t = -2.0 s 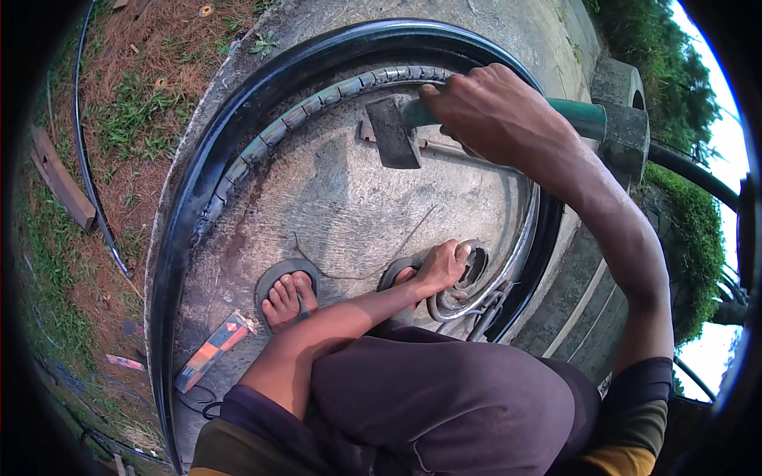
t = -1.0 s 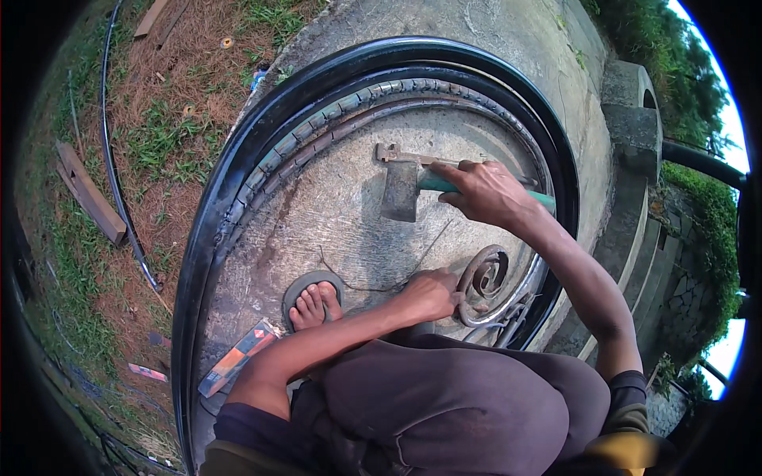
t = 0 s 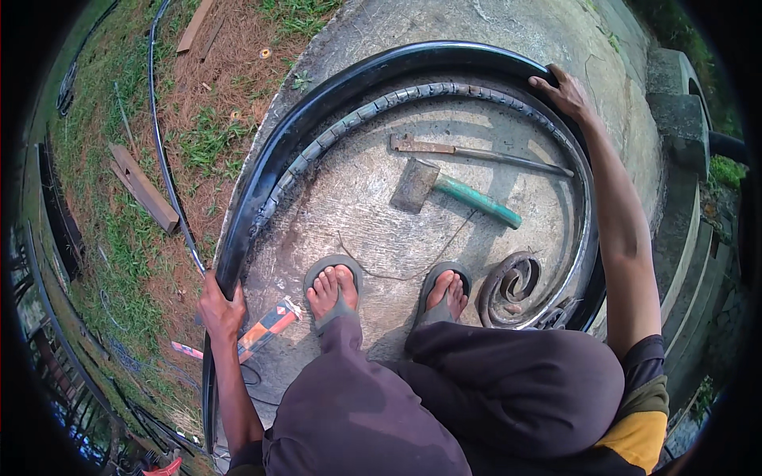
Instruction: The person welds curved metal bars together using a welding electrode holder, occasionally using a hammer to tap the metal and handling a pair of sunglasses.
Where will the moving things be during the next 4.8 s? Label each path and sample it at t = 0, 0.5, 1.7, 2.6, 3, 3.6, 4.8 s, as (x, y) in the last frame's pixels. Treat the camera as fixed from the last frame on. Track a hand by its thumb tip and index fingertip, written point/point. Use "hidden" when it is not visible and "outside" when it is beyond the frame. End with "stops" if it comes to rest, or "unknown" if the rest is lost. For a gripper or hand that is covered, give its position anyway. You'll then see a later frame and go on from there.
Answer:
black curved metal bar: (357, 79) (377, 69) (515, 65) (555, 87) (576, 102) (576, 102) (508, 66)
notched silver spiral metal bar: (423, 89) (423, 89) (521, 105) (533, 112) (540, 118) (527, 110) (494, 120)
left hand: (236, 284)/(216, 271) (233, 281)/(215, 269) (227, 275)/(208, 262) (245, 266)/(220, 238) (378, 280)/(388, 257) (443, 256)/(469, 243) (435, 37)/(405, 49)
right hand: (530, 79)/(547, 73) (526, 78)/(543, 66) (578, 218)/(584, 221) (579, 213)/(592, 209) (571, 224)/(589, 217) (574, 233)/(584, 227) (565, 269)/(559, 278)

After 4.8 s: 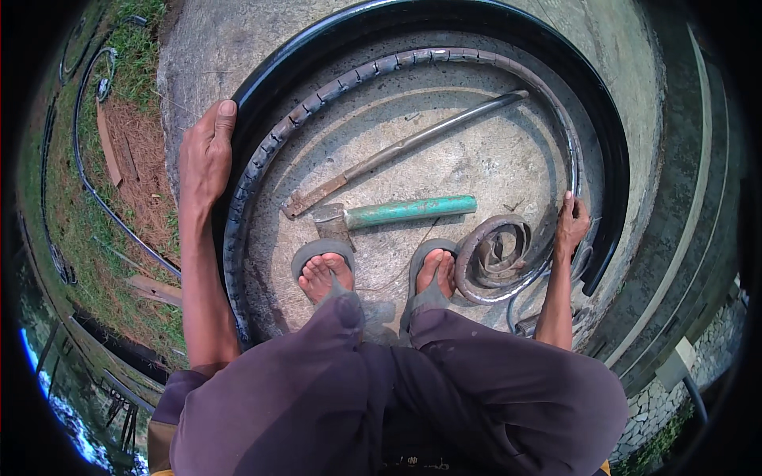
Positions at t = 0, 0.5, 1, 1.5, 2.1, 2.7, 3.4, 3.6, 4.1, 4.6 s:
black curved metal bar: (348, 26) (352, 24) (333, 39) (230, 130) (230, 127) (235, 120) (275, 77) (435, 11) stops
notched silver spiral metal bar: (411, 57) (412, 56) (406, 55) (385, 50) (387, 44) (387, 44) (390, 44) (387, 37) (365, 34) (381, 19)
left hand: (228, 97)/(230, 113) (227, 98)/(230, 114) (230, 98)/(231, 108) (185, 140)/(205, 127) (196, 164)/(211, 163) (197, 164)/(210, 161) (186, 164)/(193, 148) (171, 168)/(174, 153) (378, 256)/(376, 238) (455, 253)/(441, 229)
right hand: (569, 192)/(567, 200) (569, 188)/(567, 197) (569, 187)/(567, 196) (574, 184)/(569, 197) (573, 181)/(568, 196) (573, 182)/(568, 194) (570, 183)/(566, 193) (570, 183)/(565, 193) (567, 179)/(561, 186) (561, 174)/(556, 176)

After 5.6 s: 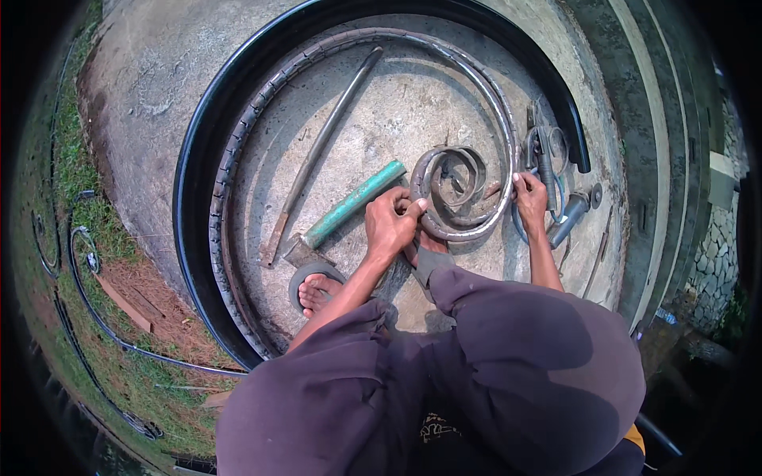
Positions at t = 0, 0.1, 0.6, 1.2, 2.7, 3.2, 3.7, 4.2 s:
notched silver spiral metal bar: (298, 62) (307, 57) (313, 54) (231, 145) stops
thin bent metal wire: (388, 261) (388, 261) (388, 261) (388, 261) (258, 329) (251, 300) (256, 294) (261, 287)
welding electrode holder: (543, 152) (543, 152) (543, 152) (543, 152) (547, 154) (376, 185) (322, 212) (290, 233)
left hand: (422, 204)/(410, 198) (422, 204)/(413, 199) (419, 205)/(410, 200) (395, 286)/(381, 268) (269, 341)/(248, 320) (274, 315)/(248, 296) (282, 309)/(258, 289) (286, 302)/(262, 284)
right hand: (514, 175)/(511, 180) (514, 174)/(512, 180) (511, 174)/(510, 180) (530, 157)/(532, 156) (548, 151)/(549, 145) (438, 205)/(432, 139) (370, 227)/(372, 206) (345, 242)/(336, 207)

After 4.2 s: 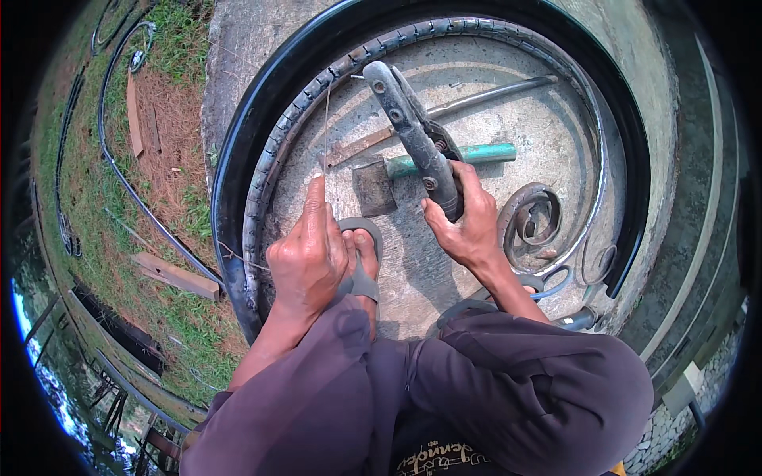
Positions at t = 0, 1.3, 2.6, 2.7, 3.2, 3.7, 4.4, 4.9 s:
notched silver spiral metal bar: (411, 32) (411, 32) (411, 32) (411, 32) (411, 32) (411, 32) (411, 32) (467, 29)
thin bent metal wire: (324, 176) (333, 174) (329, 166) (331, 166) (322, 176) (216, 30) hidden hidden
welding electrode holder: (420, 145) (400, 140) (395, 139) (399, 139) (396, 138) (610, 191) (606, 257) (604, 253)
left hand: (328, 212)/(323, 175) (339, 216)/(328, 173) (334, 210)/(325, 168) (335, 211)/(327, 169) (318, 219)/(303, 170) (206, 47)/(211, 30) (335, 103)/(327, 75) (496, 236)/(486, 219)
right hand: (427, 201)/(445, 163) (416, 194)/(433, 156) (410, 195)/(430, 155) (412, 195)/(430, 155) (408, 191)/(430, 152) (591, 201)/(613, 203) (603, 246)/(597, 251) (579, 241)/(582, 237)

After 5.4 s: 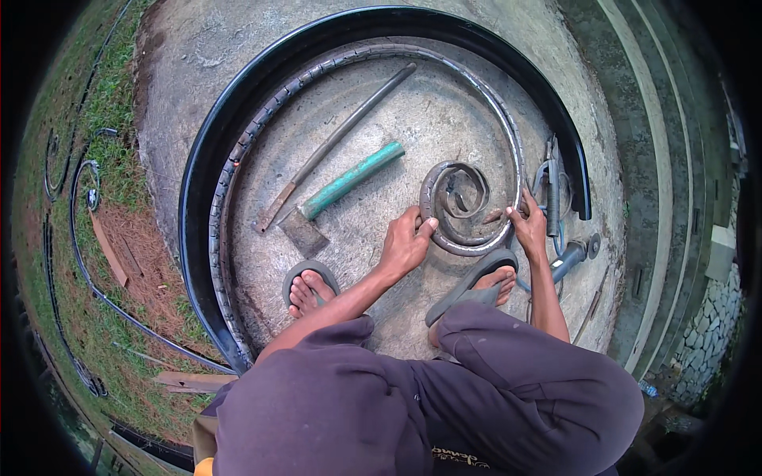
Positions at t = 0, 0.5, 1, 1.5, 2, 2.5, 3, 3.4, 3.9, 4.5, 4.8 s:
notched silver spiral metal bar: (307, 75) (302, 88) (307, 95) (311, 102) (312, 98) (327, 79) (336, 66) (345, 53) (347, 49) (376, 68) (368, 69)
left hand: (434, 223)/(426, 222) (439, 221)/(432, 217) (447, 225)/(438, 221) (448, 230)/(446, 231) (442, 231)/(440, 234) (435, 222)/(435, 227) (403, 202)/(391, 195) (353, 105)/(355, 76) (354, 62)/(363, 33) (378, 60)/(379, 53) (381, 57)/(383, 53)
right hand: (508, 210)/(522, 191) (514, 206)/(527, 190) (518, 210)/(528, 194) (521, 207)/(524, 200) (517, 211)/(520, 203) (513, 211)/(522, 203) (508, 205)/(511, 197) (497, 200)/(499, 190) (495, 199)/(494, 189) (509, 200)/(509, 196) (511, 202)/(513, 200)

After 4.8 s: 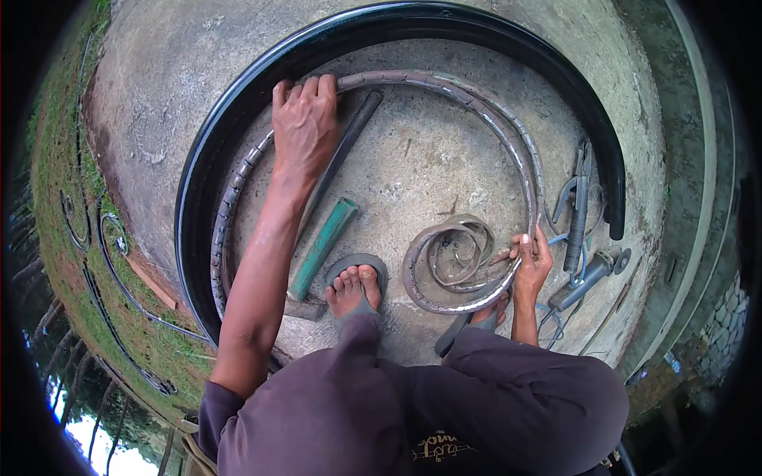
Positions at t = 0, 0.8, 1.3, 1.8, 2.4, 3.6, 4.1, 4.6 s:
notched silver spiral metal bar: (333, 84) (301, 114) (297, 115) (300, 113) (297, 121) (302, 124) (305, 128) (297, 129)
welding electrode holder: (579, 208) (579, 208) (579, 208) (579, 208) (579, 208) (563, 204) (486, 230) (486, 230)
left hand: (329, 93)/(332, 85) (354, 92)/(350, 81) (352, 95)/(353, 77) (449, 261)/(440, 221) (442, 241)/(436, 224) (443, 247)/(437, 228) (440, 253)/(440, 233) (435, 257)/(433, 234)
right hand: (526, 234)/(531, 221) (530, 239)/(536, 228) (526, 240)/(533, 228) (526, 237)/(536, 225) (529, 234)/(537, 222) (597, 211)/(594, 216) (581, 209)/(598, 210) (473, 182)/(448, 146)

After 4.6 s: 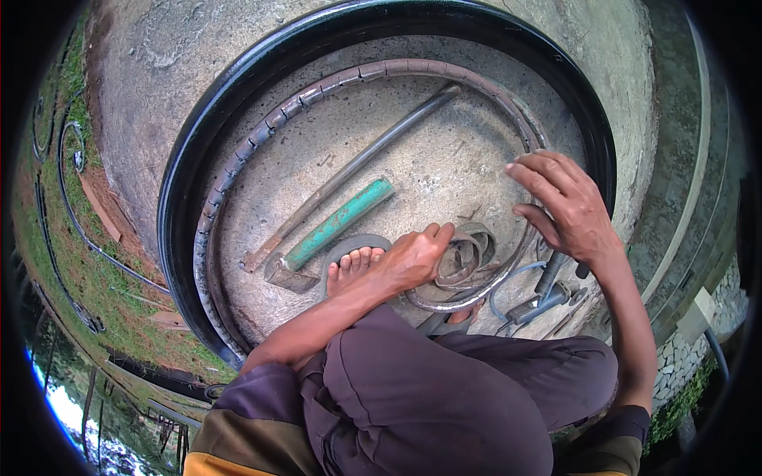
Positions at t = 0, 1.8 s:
green-handled hammer: (324, 234) (406, 153)
right hand: (521, 209)/(517, 172) (463, 169)/(450, 127)

